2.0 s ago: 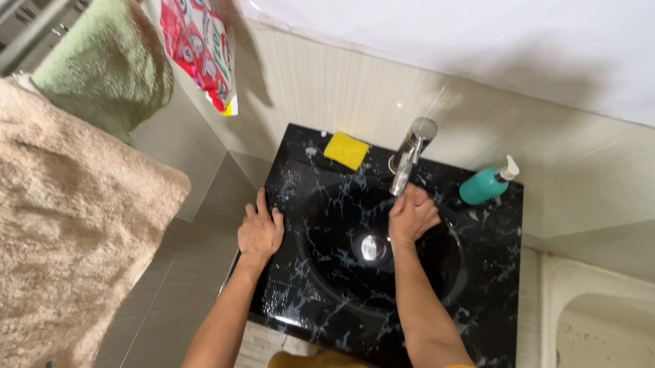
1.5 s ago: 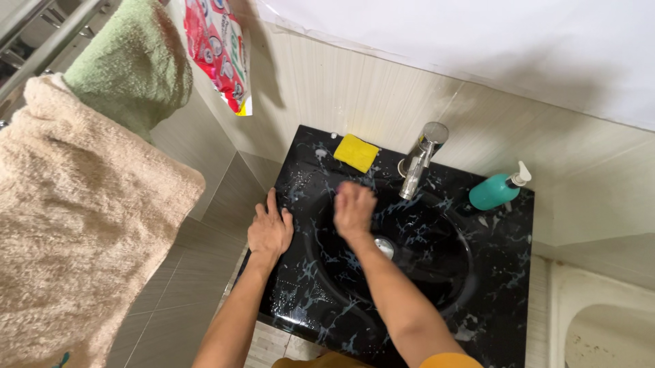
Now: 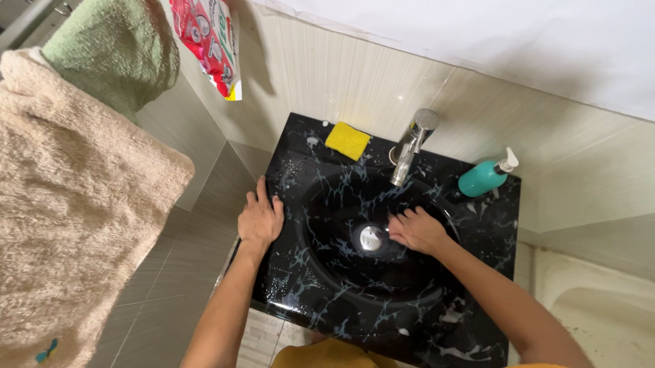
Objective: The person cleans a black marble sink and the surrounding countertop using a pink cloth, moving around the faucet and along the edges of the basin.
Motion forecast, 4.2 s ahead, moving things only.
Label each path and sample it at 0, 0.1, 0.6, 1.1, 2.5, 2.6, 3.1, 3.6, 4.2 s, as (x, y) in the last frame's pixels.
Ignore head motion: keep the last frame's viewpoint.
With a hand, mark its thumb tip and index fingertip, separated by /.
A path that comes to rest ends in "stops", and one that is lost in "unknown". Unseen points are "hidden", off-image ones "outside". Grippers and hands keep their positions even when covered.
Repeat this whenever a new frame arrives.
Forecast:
pink scrub brush: (396, 225) (407, 235) (389, 231) (409, 191) (412, 294) (392, 300) (313, 211) (366, 176) (334, 270)
right hand: (393, 239)/(391, 222) (400, 243)/(407, 229) (383, 237)/(392, 228) (373, 214)/(385, 204) (400, 271)/(420, 288) (377, 278)/(396, 295) (325, 194)/(325, 201) (381, 170)/(374, 174) (322, 247)/(325, 261)

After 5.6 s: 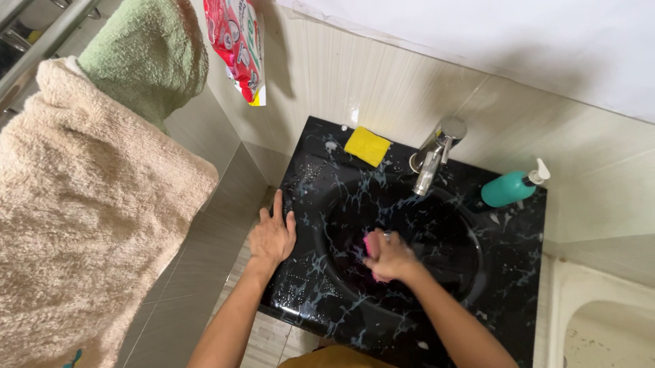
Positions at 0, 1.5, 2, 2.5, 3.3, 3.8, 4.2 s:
pink scrub brush: (375, 248) (326, 212) (334, 217) (335, 227) (363, 286) (334, 236) (371, 268)
right hand: (364, 259)/(380, 235) (325, 222)/(335, 197) (330, 227)/(338, 205) (334, 231)/(345, 212) (365, 284)/(364, 266) (338, 233)/(346, 231) (371, 272)/(372, 254)

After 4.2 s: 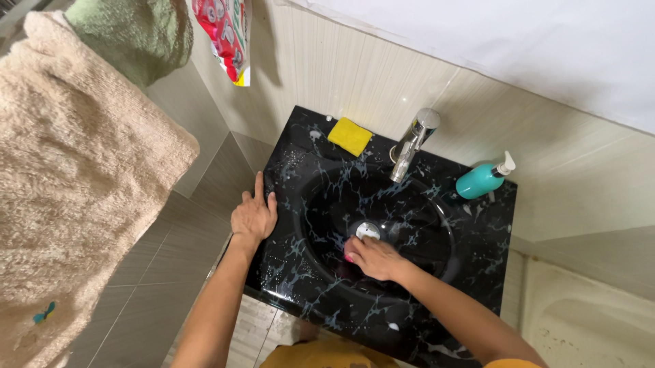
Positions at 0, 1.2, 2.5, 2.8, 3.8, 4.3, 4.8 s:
pink scrub brush: (351, 251) (378, 233) (369, 245) (351, 217) (424, 286) (435, 276) (367, 288)
left hand: (272, 195)/(256, 171) (274, 195)/(257, 170) (272, 195)/(256, 171) (272, 194)/(256, 170) (368, 300)/(358, 278) (373, 298)/(356, 277) (355, 294)/(348, 290)
right hand: (350, 254)/(353, 239) (378, 240)/(385, 221) (370, 256)/(372, 237) (350, 223)/(360, 207) (403, 274)/(409, 265) (410, 272)/(418, 255) (350, 266)/(348, 261)

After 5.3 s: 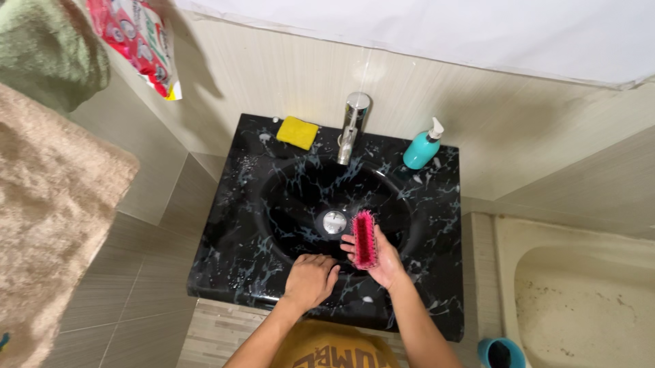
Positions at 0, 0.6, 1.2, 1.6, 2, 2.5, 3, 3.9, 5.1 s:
pink scrub brush: (364, 240) (346, 200) (326, 175) (324, 176) (347, 206) (343, 221) (343, 221) (337, 220) (371, 160)
teal soap pump bottle: (423, 148) (423, 148) (423, 148) (423, 148) (423, 148) (423, 148) (406, 166) (265, 134) (258, 122)
left hand: (338, 268)/(332, 265) (351, 156)/(348, 127) (359, 125)/(364, 112) (354, 140)/(359, 127) (335, 172)/(338, 161) (349, 182)/(352, 174) (370, 201)/(373, 177) (283, 150)/(252, 123) (328, 171)/(337, 154)
right hand: (378, 226)/(353, 226) (357, 194)/(338, 194) (346, 179)/(330, 176) (347, 168)/(333, 164) (348, 198)/(345, 203) (409, 181)/(420, 182) (394, 172)/(418, 154) (331, 233)/(347, 207) (358, 172)/(377, 154)

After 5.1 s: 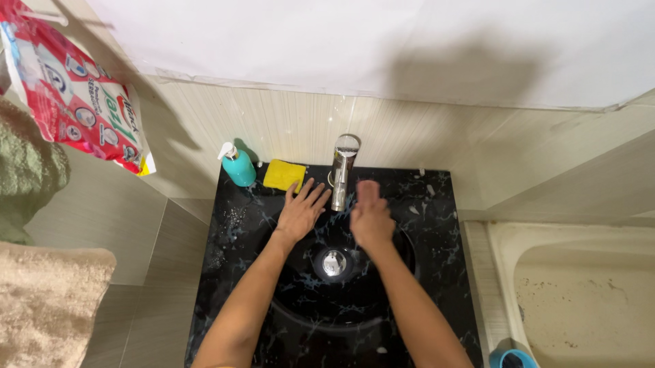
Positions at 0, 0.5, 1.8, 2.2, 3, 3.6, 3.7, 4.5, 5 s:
pink scrub brush: (367, 196) (387, 197) (382, 197) (407, 189) (404, 237) (396, 235) (408, 230) (447, 182) (426, 209)
right hand: (354, 207)/(370, 184) (376, 214)/(392, 195) (387, 195)/(387, 196) (404, 192)/(417, 192) (399, 238)/(414, 232) (389, 240)/(404, 227) (403, 237)/(418, 225) (438, 178)/(450, 187) (420, 211)/(443, 192)

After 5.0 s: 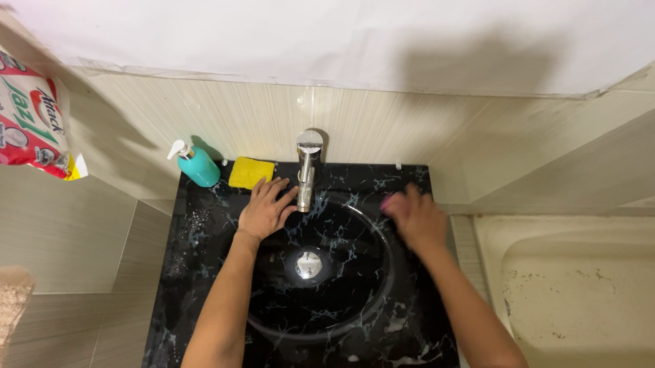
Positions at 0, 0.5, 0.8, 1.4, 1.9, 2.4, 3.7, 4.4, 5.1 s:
pink scrub brush: (395, 206) (399, 226) (389, 238) (380, 225) (377, 219) (391, 226) (399, 276) (406, 275) (419, 244)
left hand: (295, 208)/(296, 188) (315, 233)/(311, 214) (396, 304)/(376, 269) (401, 311)/(374, 270) (412, 306)/(380, 264) (414, 300)/(378, 259) (411, 301)/(378, 257) (412, 299)/(376, 257) (412, 295)/(375, 255)
right hand: (391, 208)/(414, 187) (398, 225)/(415, 228) (389, 239)/(403, 236) (379, 221)/(395, 222) (375, 219)/(392, 214) (387, 223)/(404, 214) (395, 276)/(412, 268) (401, 276)/(419, 269) (425, 239)/(431, 237)

